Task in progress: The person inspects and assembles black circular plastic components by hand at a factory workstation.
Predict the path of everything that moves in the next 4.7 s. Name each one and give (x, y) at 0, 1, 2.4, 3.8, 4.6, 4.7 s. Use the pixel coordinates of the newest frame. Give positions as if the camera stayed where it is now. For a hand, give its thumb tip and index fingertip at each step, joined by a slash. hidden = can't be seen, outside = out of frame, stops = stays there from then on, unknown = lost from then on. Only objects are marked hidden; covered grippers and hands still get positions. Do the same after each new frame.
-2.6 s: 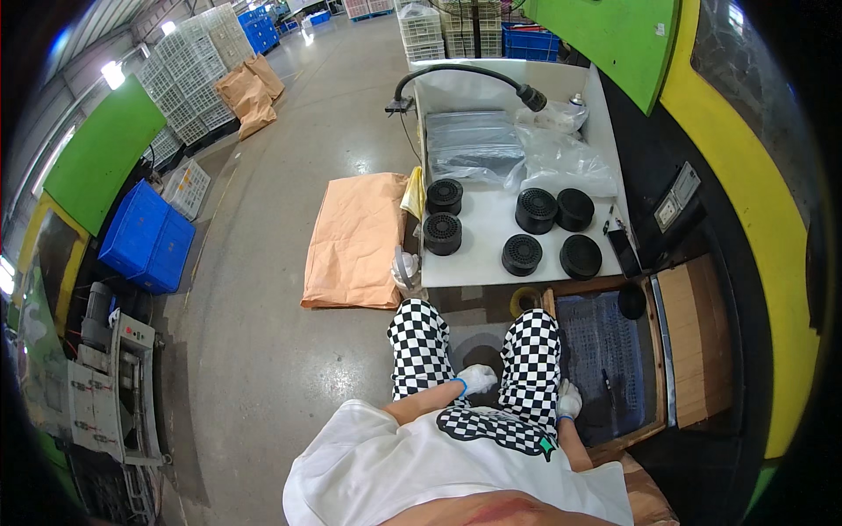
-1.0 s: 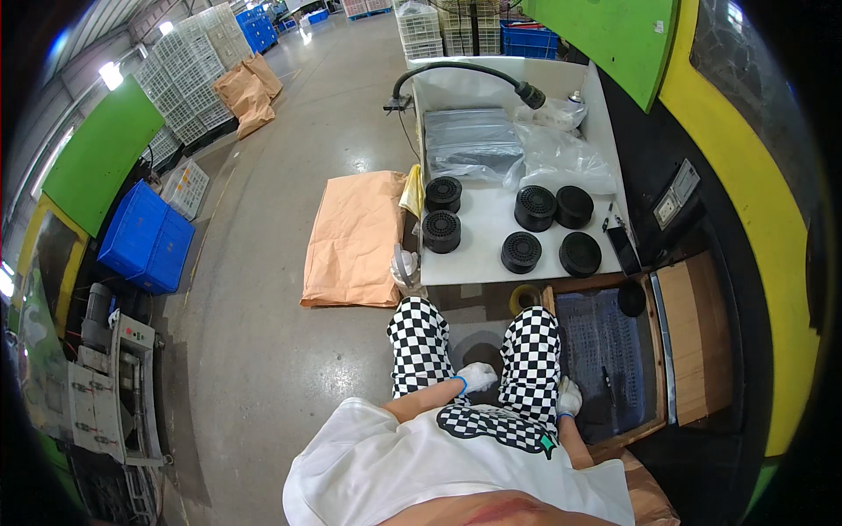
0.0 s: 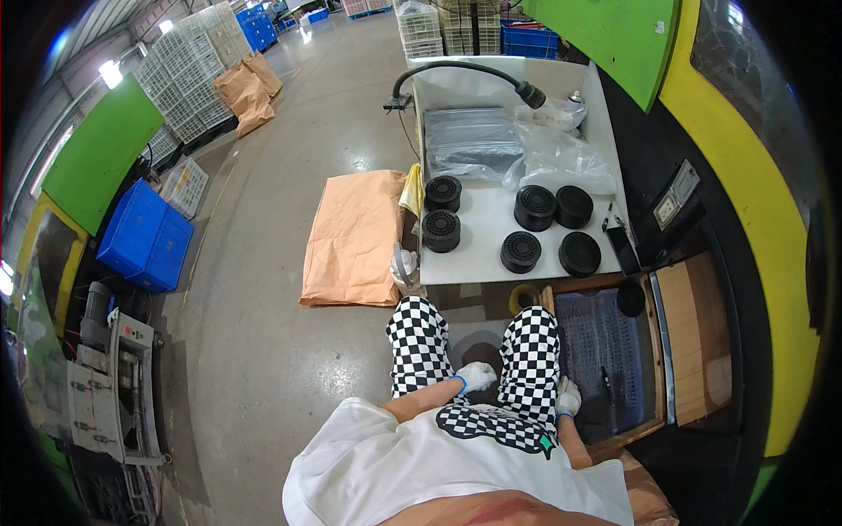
larger black perforated plastic disc: hidden hidden (601, 402) (608, 377) (558, 335) (556, 327)
left hand: (496, 377)/(492, 381) (496, 378)/(492, 382) (483, 377)/(482, 380) (490, 363)/(489, 365) (542, 322)/(547, 316) (539, 313)/(543, 307)
right hand: (565, 376)/(563, 387) (565, 378)/(564, 387) (571, 376)/(587, 360) (599, 388)/(599, 396) (570, 366)/(565, 372) (575, 377)/(581, 381)

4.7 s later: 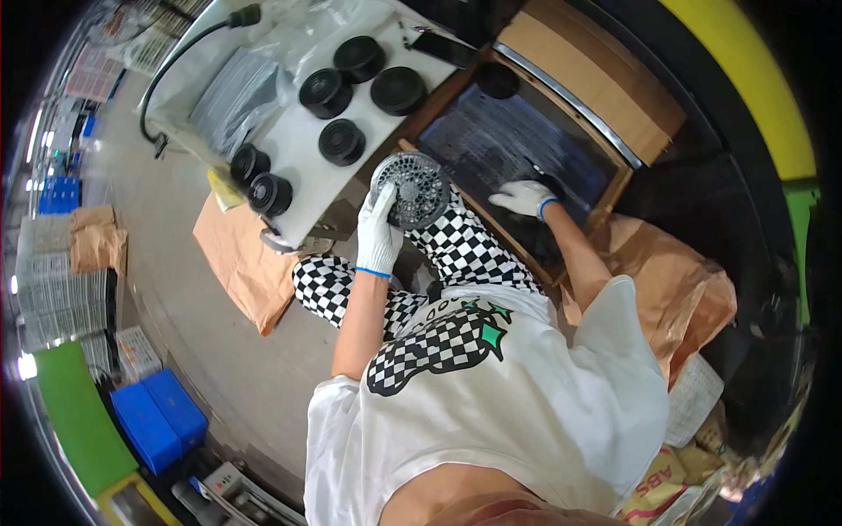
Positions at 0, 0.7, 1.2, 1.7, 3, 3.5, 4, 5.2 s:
larger black perforated plastic disc: (410, 191) (372, 199) (370, 204) (354, 206) (411, 217) (422, 251) (415, 243) (411, 90)
smaller black perforated plastic disc: (547, 188) (526, 158) (380, 195) (386, 182) (408, 244) (415, 280) (410, 271) (349, 142)
left hand: (391, 188)/(392, 177) (351, 200)/(351, 190) (350, 206)/(352, 194) (329, 220)/(331, 205) (349, 217)/(370, 241) (370, 220)/(383, 244) (373, 221)/(380, 250) (340, 154)/(320, 153)
right hand: (499, 196)/(511, 192) (529, 150)/(530, 147) (426, 187)/(399, 185) (410, 169)/(404, 173) (431, 165)/(403, 189) (418, 183)/(391, 198) (416, 192)/(395, 208) (424, 93)/(434, 82)

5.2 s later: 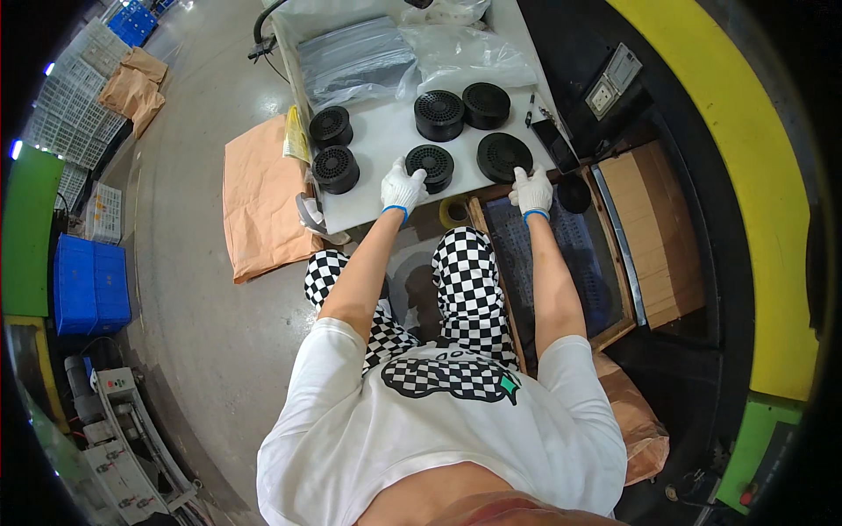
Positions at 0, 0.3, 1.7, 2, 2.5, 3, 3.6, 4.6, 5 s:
left hand: (421, 175)/(403, 160) (412, 189)/(399, 177) (435, 296)/(435, 299) stops
right hand: (520, 170)/(531, 165) (525, 211)/(530, 211) (500, 276)/(505, 270) stops

